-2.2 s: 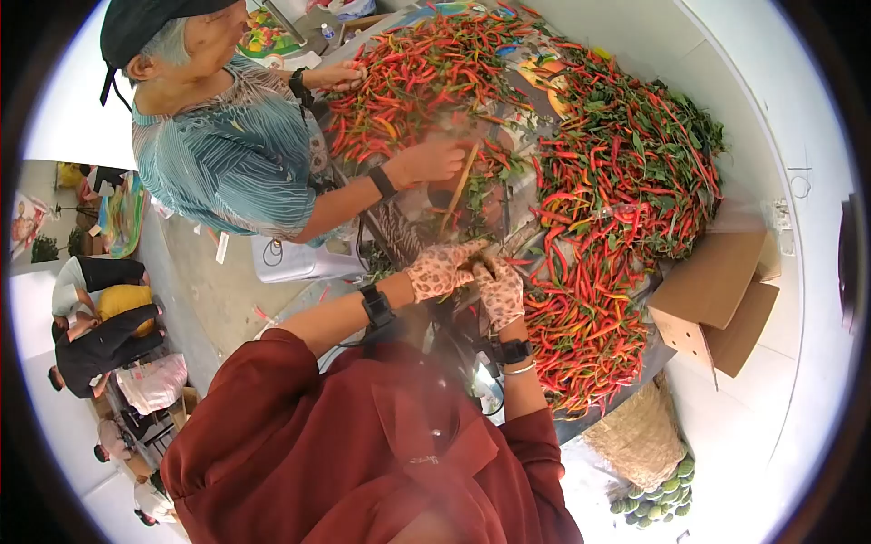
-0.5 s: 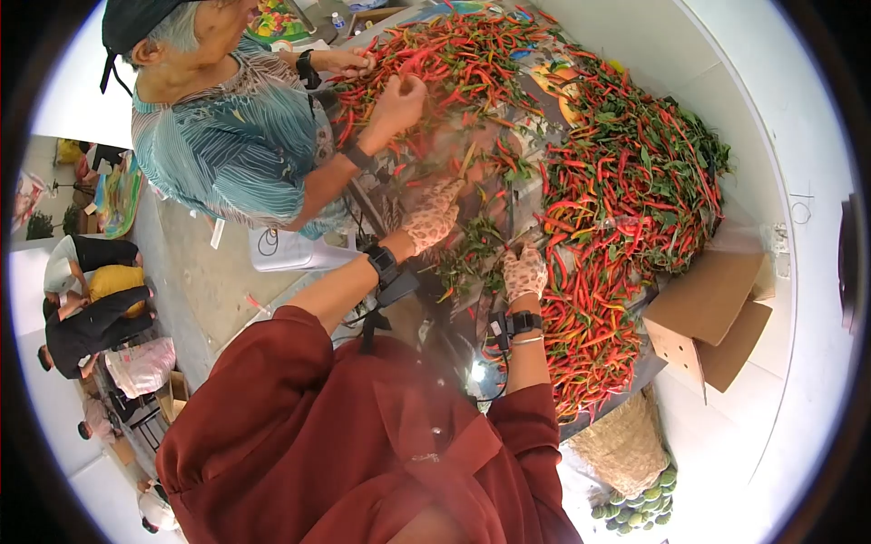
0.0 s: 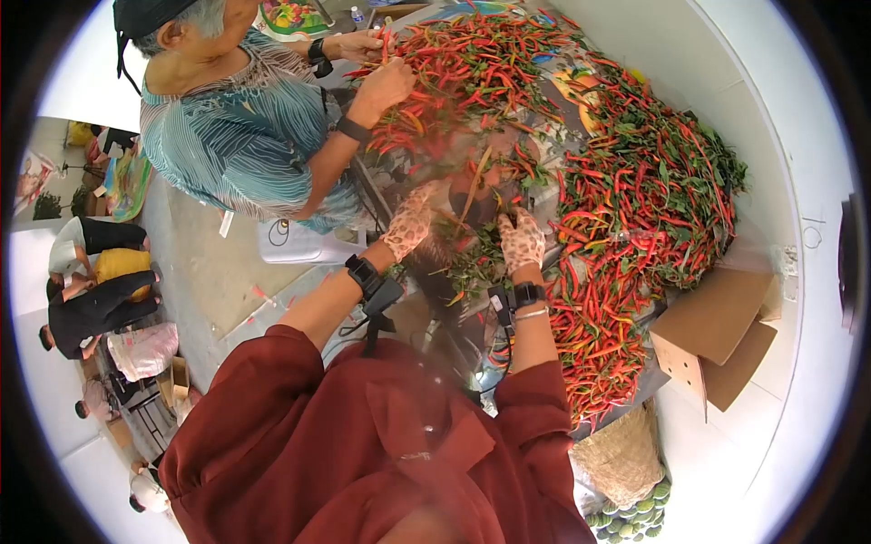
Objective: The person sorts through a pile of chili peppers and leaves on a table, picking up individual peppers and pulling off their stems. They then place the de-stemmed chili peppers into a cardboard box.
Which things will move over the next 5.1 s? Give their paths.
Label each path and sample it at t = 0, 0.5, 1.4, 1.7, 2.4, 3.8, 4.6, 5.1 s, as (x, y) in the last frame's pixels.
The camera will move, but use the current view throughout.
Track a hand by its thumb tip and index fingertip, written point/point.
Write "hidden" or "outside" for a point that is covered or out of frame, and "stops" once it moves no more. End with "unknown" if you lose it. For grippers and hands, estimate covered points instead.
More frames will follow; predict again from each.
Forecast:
long yellowish chili pepper: (475, 184) (475, 184) (475, 184) (475, 184) (475, 184) (492, 279) hidden hidden
clump of chili leaves and stems: (475, 262) (475, 262) (475, 262) (475, 262) (485, 269) (456, 281) (390, 253) hidden
pile of red chili peppers: (596, 351) (596, 351) (573, 355) stops
left hand: (424, 206)/(437, 185) (445, 221)/(450, 209) (486, 254)/(481, 203) (471, 242)/(471, 214) (483, 240)/(482, 238) (443, 299)/(455, 288) (451, 265)/(458, 235) (460, 230)/(470, 211)
right hand: (506, 218)/(519, 212) (517, 226)/(529, 223) (596, 321)/(594, 319) (599, 321)/(595, 320) (602, 322)/(602, 315) (588, 329)/(594, 320) stops

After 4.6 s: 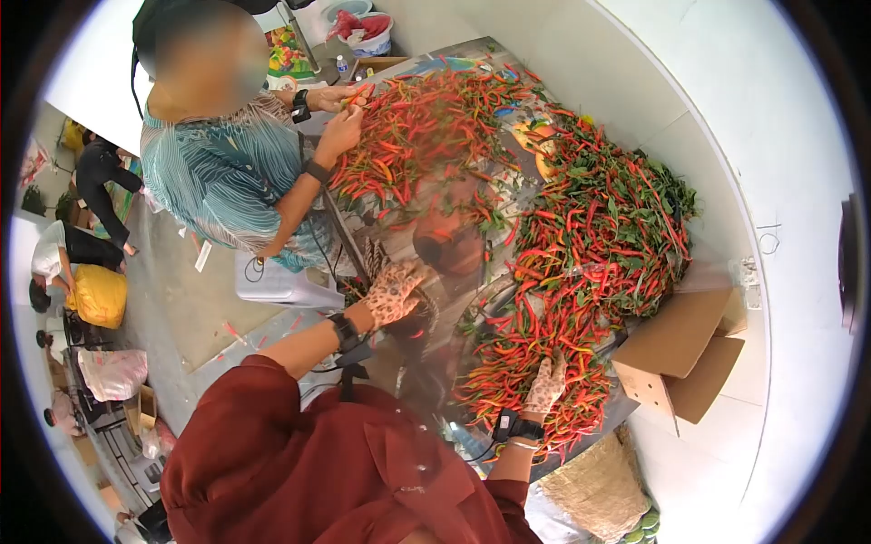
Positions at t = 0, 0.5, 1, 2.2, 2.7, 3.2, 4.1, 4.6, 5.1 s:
pile of red chili peppers: (536, 384) (536, 384) (536, 384) (536, 384) (536, 384) (536, 384) (541, 378) (550, 383) (556, 387)
left hand: (413, 303)/(420, 275) (422, 271)/(432, 253) (476, 259)/(480, 238) (458, 249)/(458, 253) (440, 267)/(440, 263) (470, 269)/(466, 248) (467, 309)/(475, 303) (392, 338)/(399, 334) (451, 289)/(458, 264)
right hand: (550, 359)/(558, 349) (549, 359)/(556, 349) (550, 360)/(556, 350) (549, 359)/(555, 350) (551, 357)/(557, 347) (550, 360)/(555, 349) (526, 334)/(529, 326) (514, 313)/(517, 311) (470, 290)/(483, 269)

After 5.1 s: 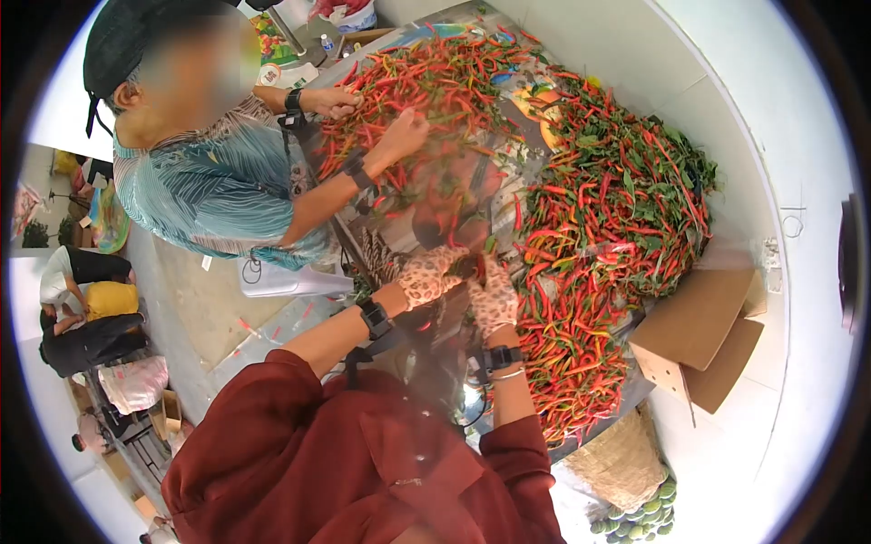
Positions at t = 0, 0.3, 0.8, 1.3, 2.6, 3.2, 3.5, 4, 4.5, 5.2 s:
left hand: (456, 279)/(462, 250) (453, 273)/(467, 259) (420, 291)/(430, 288) (423, 300)/(441, 293) (485, 268)/(497, 253) (512, 271)/(516, 253) (466, 282)/(474, 269) (446, 247)/(456, 242) (450, 228)/(455, 216) (433, 309)/(451, 293)
right hand: (477, 279)/(489, 254) (483, 283)/(493, 269) (484, 274)/(492, 260) (489, 294)/(496, 284) (510, 291)/(528, 272) (515, 294)/(529, 273) stops

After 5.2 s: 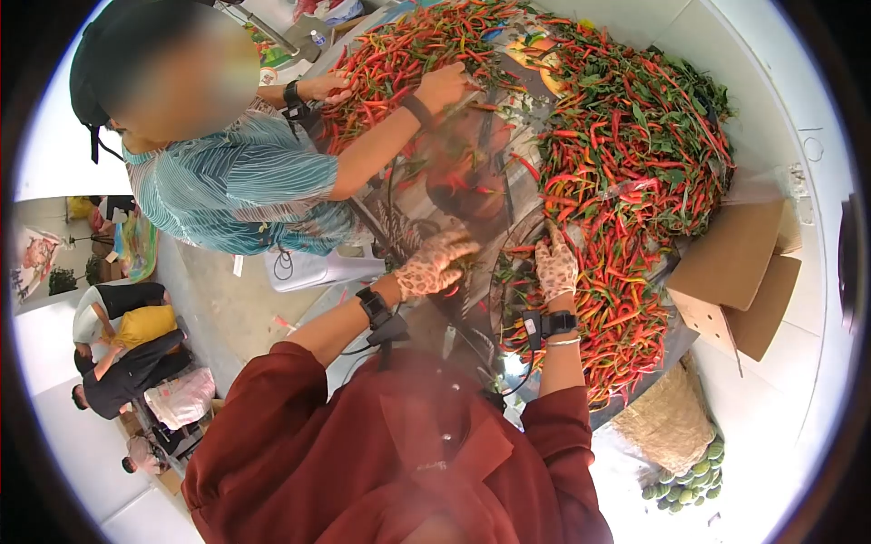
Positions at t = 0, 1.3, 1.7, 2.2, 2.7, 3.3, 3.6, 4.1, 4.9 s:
handful of green chili leaves: hidden hidden hidden hidden (461, 136) (467, 128) (475, 156) (490, 195) (504, 222)
left hand: (458, 271)/(474, 252) (498, 252)/(504, 214) (443, 303)/(445, 293) (421, 257)/(429, 242) (464, 181)/(448, 156) (459, 142)/(458, 104) (464, 152)/(473, 129) (465, 191)/(489, 160) (479, 210)/(509, 188)

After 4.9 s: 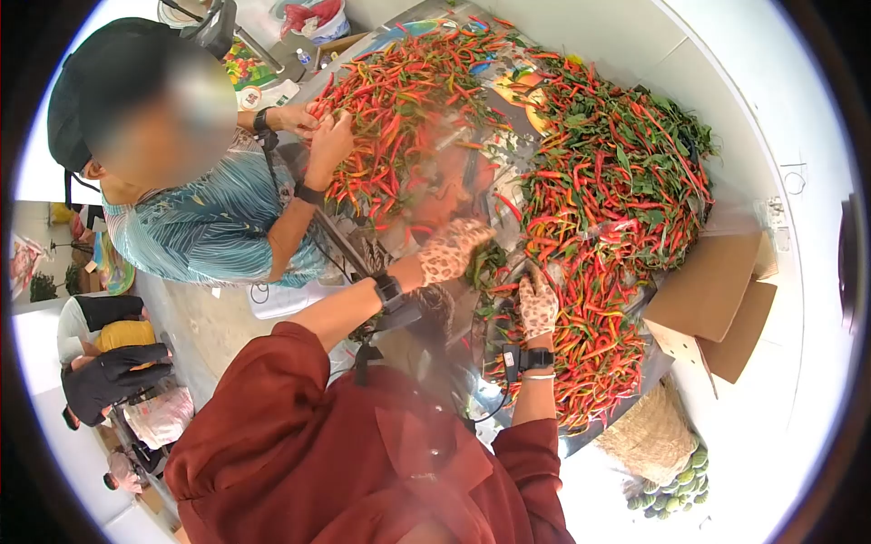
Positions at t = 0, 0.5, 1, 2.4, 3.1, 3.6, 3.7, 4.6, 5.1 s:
handful of green chili leaves: (486, 262) (487, 265) (487, 265) (504, 267) (444, 295) (385, 328) (384, 350) hidden hidden
left hand: (462, 253)/(492, 231) (417, 211)/(426, 187) (495, 242)/(497, 228) (496, 269)/(509, 237) (438, 296)/(447, 285) (376, 334)/(374, 322) (401, 329)/(404, 316) (484, 321)/(483, 308) (482, 317)/(480, 304)
right hand: (526, 281)/(530, 265) (526, 280)/(532, 264) (526, 281)/(531, 268) (527, 281)/(531, 267) (526, 281)/(531, 267) (527, 283)/(528, 271) (530, 282)/(529, 271) (527, 283)/(529, 273) (504, 319)/(510, 312)

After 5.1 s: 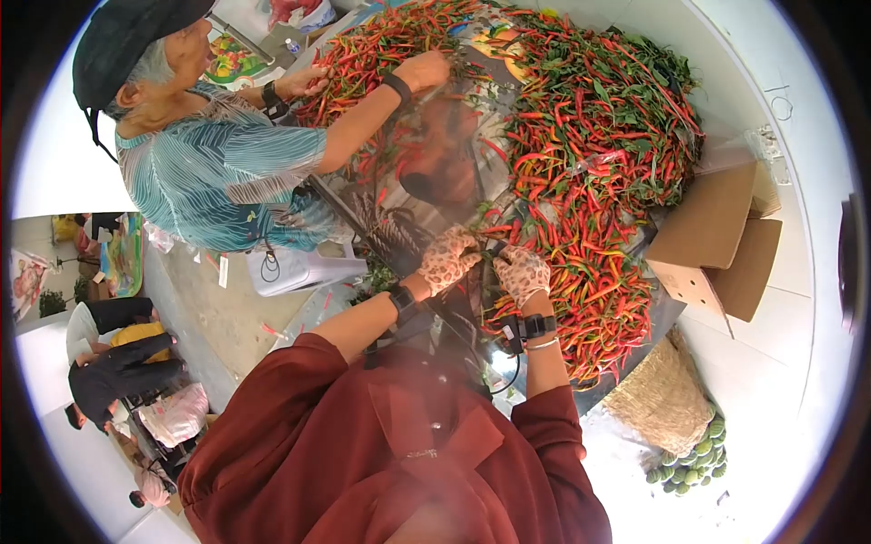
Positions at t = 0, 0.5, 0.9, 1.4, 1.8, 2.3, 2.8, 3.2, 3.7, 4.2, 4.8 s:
left hand: (476, 258)/(474, 246) (463, 261)/(463, 250) (387, 286)/(387, 275) (444, 238)/(455, 219) (470, 223)/(474, 207) (450, 258)/(452, 249) (392, 282)/(392, 273) (337, 278)/(337, 265) (343, 267)/(342, 253) (425, 246)/(438, 236) (486, 251)/(493, 225)
right hand: (499, 260)/(505, 254) (497, 264)/(505, 251) (497, 263)/(507, 250) (497, 263)/(505, 251) (497, 261)/(505, 250) (494, 263)/(503, 248) (498, 261)/(512, 245) (496, 262)/(510, 245) (500, 260)/(505, 251) (535, 288)/(535, 280) (523, 250)/(546, 237)

